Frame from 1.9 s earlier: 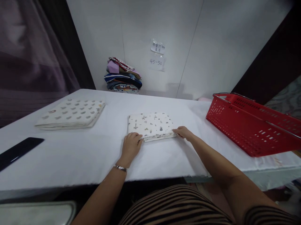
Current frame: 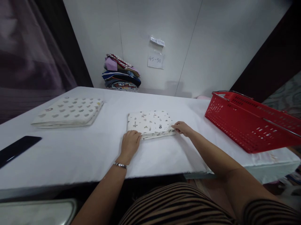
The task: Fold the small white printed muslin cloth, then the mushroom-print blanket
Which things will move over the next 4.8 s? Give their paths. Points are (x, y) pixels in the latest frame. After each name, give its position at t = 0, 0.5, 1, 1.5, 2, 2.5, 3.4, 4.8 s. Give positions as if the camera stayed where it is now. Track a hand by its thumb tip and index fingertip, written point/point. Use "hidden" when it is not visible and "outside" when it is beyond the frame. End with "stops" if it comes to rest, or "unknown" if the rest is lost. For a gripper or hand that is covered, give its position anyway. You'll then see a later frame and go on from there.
left hand: (140, 136)/(142, 135) (139, 136)/(140, 136) (131, 139)/(134, 136) (130, 139)/(131, 139) (148, 136)/(145, 129) (151, 129)/(148, 124) (144, 121)/(139, 117) (141, 122)/(137, 117)
right hand: (170, 126)/(175, 127) (170, 129)/(176, 132) (172, 130)/(176, 131) (173, 132)/(170, 132) (174, 133)/(170, 132) (173, 132)/(170, 131) (159, 126)/(160, 121) (173, 121)/(173, 123)

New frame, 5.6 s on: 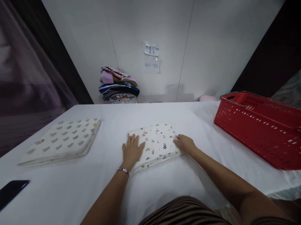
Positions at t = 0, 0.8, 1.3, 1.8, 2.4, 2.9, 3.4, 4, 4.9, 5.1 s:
right hand: (175, 140)/(178, 141) (177, 140)/(179, 144) (177, 140)/(179, 143) (177, 141)/(179, 143) (167, 146)/(166, 138) (168, 147)/(167, 139) (168, 147)/(167, 139) (167, 146)/(166, 138) (144, 138)/(145, 130) (145, 138)/(145, 130)

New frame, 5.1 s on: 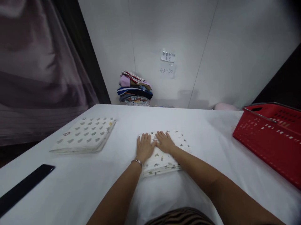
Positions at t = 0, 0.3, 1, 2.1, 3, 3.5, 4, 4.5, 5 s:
left hand: (156, 140)/(151, 134) (157, 142)/(151, 135) (155, 140)/(151, 135) (147, 156)/(148, 155) stops
right hand: (155, 142)/(155, 134) (167, 138)/(169, 130) (191, 136)/(189, 137) (192, 158)/(195, 160) (193, 159)/(198, 162) stops

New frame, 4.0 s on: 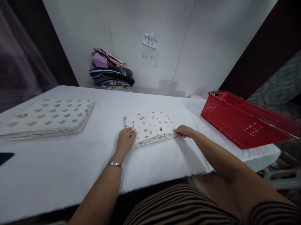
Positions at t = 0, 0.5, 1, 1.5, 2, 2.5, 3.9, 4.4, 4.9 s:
left hand: (135, 132)/(136, 132) (135, 133)/(136, 132) (135, 133)/(136, 133) (144, 136)/(145, 132) (148, 144)/(147, 135) (135, 149)/(143, 138) (140, 123)/(133, 119) (145, 126)/(138, 120) (143, 126)/(137, 121)
right hand: (173, 132)/(177, 133) (172, 132)/(177, 134) (173, 132)/(178, 133) (175, 132)/(172, 128) (176, 138)/(171, 131) (175, 135)/(167, 132) (175, 130)/(170, 125) (156, 120)/(157, 114) (165, 122)/(166, 116)

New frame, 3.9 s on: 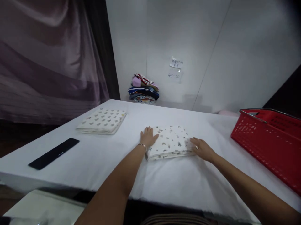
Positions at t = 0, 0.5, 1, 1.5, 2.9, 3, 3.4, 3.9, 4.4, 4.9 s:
small white printed muslin cloth: (170, 141) (170, 141) (167, 141) (169, 141) (171, 145) (170, 144) (171, 149) (170, 152) (174, 153) (178, 155)
left hand: (158, 134)/(153, 129) (162, 138)/(156, 131) (160, 137)/(156, 132) (154, 149)/(148, 141) (169, 170)/(169, 167) (171, 165)/(174, 168) (160, 153)/(164, 152) (158, 155)/(160, 154) (160, 152)/(159, 149) (163, 149)/(159, 146)
right hand: (193, 147)/(187, 141) (174, 133)/(176, 128) (183, 137)/(185, 131) (187, 142)/(192, 139) (192, 151)/(195, 146) (192, 149)/(196, 145) (193, 158)/(197, 152) (191, 146)/(190, 140) (181, 142)/(184, 141) unknown

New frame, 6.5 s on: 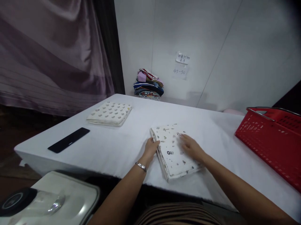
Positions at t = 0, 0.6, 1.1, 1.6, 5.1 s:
small white printed muslin cloth: (175, 149) (178, 150) (175, 155) (177, 155) hidden
left hand: (161, 142)/(156, 138) (162, 140)/(161, 138) (168, 138)/(162, 133) (172, 135)/(164, 131) (175, 154)/(179, 154)
right hand: (181, 146)/(178, 139) (185, 139)/(187, 136) (178, 146)/(176, 144) (172, 147)/(177, 142) unknown

